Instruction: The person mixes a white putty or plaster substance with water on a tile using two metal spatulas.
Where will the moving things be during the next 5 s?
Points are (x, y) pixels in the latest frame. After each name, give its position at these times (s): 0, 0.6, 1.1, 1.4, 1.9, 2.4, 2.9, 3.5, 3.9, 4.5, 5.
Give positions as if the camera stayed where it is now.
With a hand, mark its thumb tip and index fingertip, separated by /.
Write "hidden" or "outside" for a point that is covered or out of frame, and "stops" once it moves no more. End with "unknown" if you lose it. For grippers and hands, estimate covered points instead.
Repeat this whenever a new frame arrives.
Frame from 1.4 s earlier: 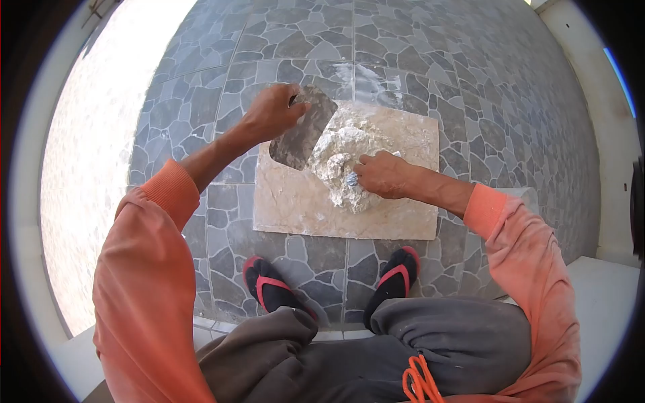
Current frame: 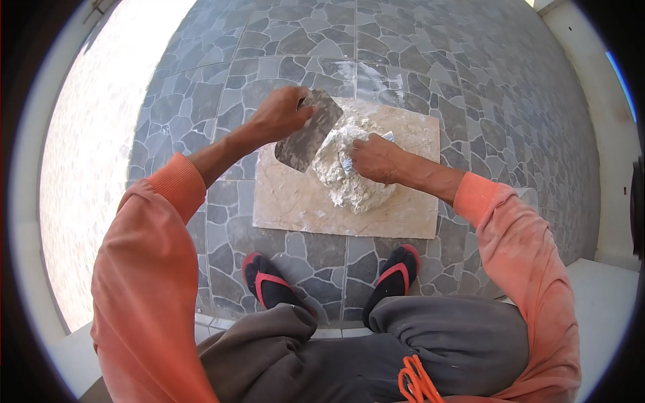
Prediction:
gray metal scraper with rounded corners: (308, 131) (306, 133) (297, 129) (307, 134) (386, 163) (355, 149) (359, 172) (363, 146) (344, 152) (316, 141) (353, 153)
shiny rectangular scraper with black grip: (361, 154) (370, 139) (358, 143) (376, 138) (394, 167) (424, 144) (370, 166) (376, 151) (400, 156) (397, 194) (395, 201)
translucent plastic water jug: (524, 199) (524, 199) (524, 199) (524, 199) (524, 199) (524, 199) (524, 199) (524, 199) (524, 199) (524, 199) (522, 221)
left hand: (315, 109)/(299, 110) (312, 112)/(294, 114) (304, 105)/(288, 108) (313, 110)/(302, 107) (384, 139)/(376, 130) (333, 153)/(339, 149) (329, 183)/(338, 181) (363, 140)/(356, 133) (351, 143)/(348, 136) (321, 132)/(313, 124) (348, 153)/(350, 143)
right hand: (365, 167)/(369, 166) (379, 152)/(381, 151) (367, 158)/(367, 156) (386, 151)/(384, 151) (396, 152)/(394, 157) (452, 145)/(449, 141) (408, 176)/(397, 170) (405, 159)/(405, 156) (436, 168)/(433, 166) (411, 218)/(406, 204) (527, 224)/(537, 221)

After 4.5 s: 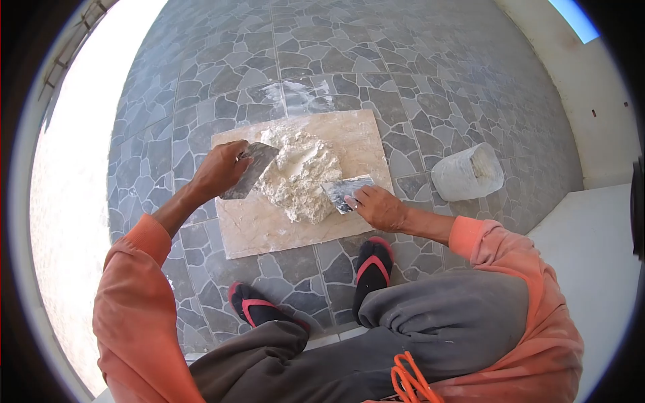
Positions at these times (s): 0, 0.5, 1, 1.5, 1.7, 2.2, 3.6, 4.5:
gray metal scraper with rounded corners: (248, 169) (280, 170) (255, 171) (260, 170) (263, 169) (268, 168) stops
translucent plastic water jug: (468, 173) (477, 178) (480, 179) (432, 202) (388, 223) (341, 251) (339, 235) (322, 246)
left hand: (249, 159)/(241, 155) (275, 171)/(275, 161) (246, 172)/(248, 163) (218, 150)/(225, 144) (216, 140)/(227, 135) (261, 165)/(267, 160) (261, 166)/(264, 166) (254, 164)/(262, 162)
right hand: (361, 211)/(352, 199) (486, 179)/(497, 173) (474, 189)/(480, 190) (453, 184)/(463, 180) (413, 193)/(432, 182) (364, 215)/(388, 192) (349, 211)/(371, 189) (336, 216)/(359, 192)

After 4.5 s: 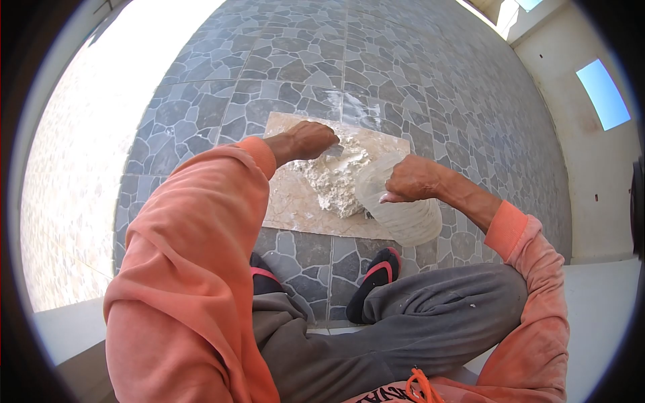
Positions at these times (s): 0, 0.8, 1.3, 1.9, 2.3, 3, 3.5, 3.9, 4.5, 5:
gray metal scraper with rounded corners: (332, 151) (335, 150) (338, 150) (341, 150) (341, 147) (340, 145) (325, 136) (287, 137) (299, 144) (314, 156)
translucent plastic water jug: (398, 199) (399, 200) (399, 200) (399, 200) (398, 200) (399, 202) (426, 187) (482, 204) (487, 231) (490, 232)
left hand: (321, 143)/(327, 145) (326, 143)/(331, 145) (327, 143)/(333, 145) (331, 142)/(335, 144) (330, 139)/(335, 142) (332, 136)/(334, 138) (320, 133)/(323, 131) (290, 128)/(289, 121) (300, 121)/(287, 114) (322, 138)/(311, 137)
right hand: (384, 201)/(404, 189) (385, 202)/(405, 190) (384, 202)/(404, 190) (384, 203)/(404, 191) (384, 205)/(402, 192) (384, 206)/(403, 193) (438, 185)/(457, 181) (495, 200)/(500, 211) (499, 220)/(507, 225) (385, 210)/(378, 213)

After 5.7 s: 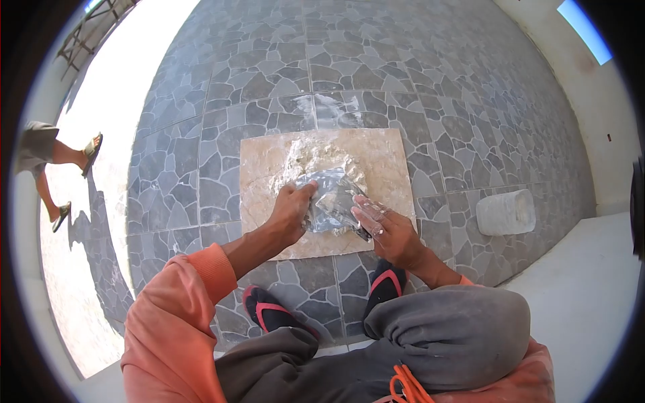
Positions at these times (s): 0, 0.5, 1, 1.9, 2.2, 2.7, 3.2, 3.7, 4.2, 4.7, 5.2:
gray metal scraper with rounded corners: (324, 201) (321, 181) (332, 201) (297, 173) (297, 181) (298, 185) (322, 197) (314, 171) (319, 201) (295, 171) (309, 160)
shiny rectangular scraper with black grip: (353, 207) (372, 187) (356, 161) (409, 179) (424, 164) (384, 177) (335, 181) (373, 173) (366, 167) (398, 190) (350, 144)
left hand: (316, 181)/(313, 189) (306, 160)/(305, 166) (329, 174)/(332, 193) (286, 149)/(285, 163) (289, 156)/(288, 169) (291, 160)/(291, 173) (310, 167)/(315, 181) (297, 145)/(301, 162) (315, 177)/(318, 193) (288, 140)/(286, 147) (304, 129)/(294, 129)
right hand: (374, 228)/(355, 210) (395, 201)/(386, 185) (370, 142)/(357, 163) (430, 166)/(414, 149) (451, 177)/(433, 178) (415, 187)/(408, 195) (365, 205)/(350, 171) (394, 194)/(384, 167) (380, 144)/(363, 151) (405, 182)/(401, 175) (365, 155)/(355, 142)

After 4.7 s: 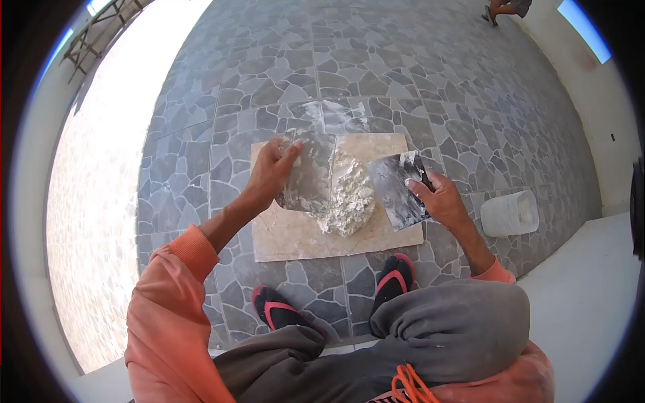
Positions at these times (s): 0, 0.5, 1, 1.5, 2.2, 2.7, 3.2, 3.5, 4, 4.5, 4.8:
gray metal scraper with rounded corners: (305, 172) (319, 162) (290, 141) (348, 182) (307, 179) (276, 231) (299, 248) (306, 255) (304, 256) (318, 252) (323, 253)
shiny rectangular scraper with black grip: (402, 189) (357, 147) (350, 193) (373, 194) (391, 162) (367, 159) (359, 150) (355, 160) (355, 155) (384, 217) (387, 196)
mound of white putty: (341, 191) (341, 191) (341, 191) (341, 191) (341, 191) (330, 175) (323, 177) (318, 180) (316, 181) (327, 190) (334, 193)
left hand: (299, 143)/(296, 149) (314, 132)/(304, 133) (285, 121)/(274, 123) (345, 187)/(334, 173) (296, 183)/(293, 177) (265, 237)/(263, 230) (293, 256)/(290, 246) (300, 263)/(298, 252) (300, 262)/(295, 251) (313, 254)/(307, 246) (318, 253)/(312, 244)
right hand: (409, 182)/(405, 176) (371, 157)/(362, 145) (366, 200)/(361, 191) (379, 181)/(383, 185) (399, 162)/(399, 158) (371, 161)/(375, 161) (364, 154)/(365, 151) (365, 162)/(364, 158) (370, 157)/(360, 153) (384, 234)/(375, 222) (387, 208)/(382, 199)

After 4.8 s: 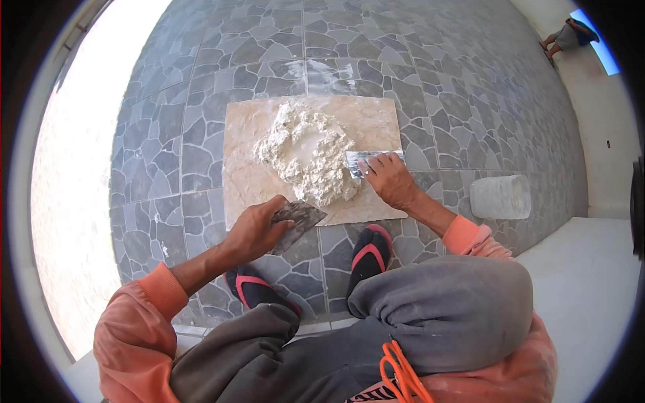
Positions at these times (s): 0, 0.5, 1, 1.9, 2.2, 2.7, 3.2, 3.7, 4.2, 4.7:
gray metal scraper with rounded corners: (295, 224) (300, 224) (300, 226) (298, 227) (301, 223) (293, 214) (286, 214) (275, 216) (264, 214) (269, 216)
shiny rectangular scraper with black grip: (372, 163) (373, 165) (375, 149) (367, 186) (372, 155) (375, 157) (381, 183) (382, 183) (362, 175) (365, 173)
left hand: (290, 223)/(283, 213) (295, 223)/(289, 210) (297, 225)/(290, 213) (296, 224)/(290, 214) (298, 220)/(292, 208) (292, 210)/(287, 194) (286, 205)/(278, 192) (274, 206)/(266, 197) (264, 201)/(256, 192) (267, 202)/(258, 193)
right hand: (371, 176)/(366, 166) (367, 177)/(363, 172) (374, 161)/(369, 156) (371, 175)/(382, 172) (373, 145)/(377, 145) (377, 172)/(368, 159) (379, 201)/(369, 186) (381, 204)/(372, 189) (365, 196)/(358, 183) (359, 190)/(362, 187)

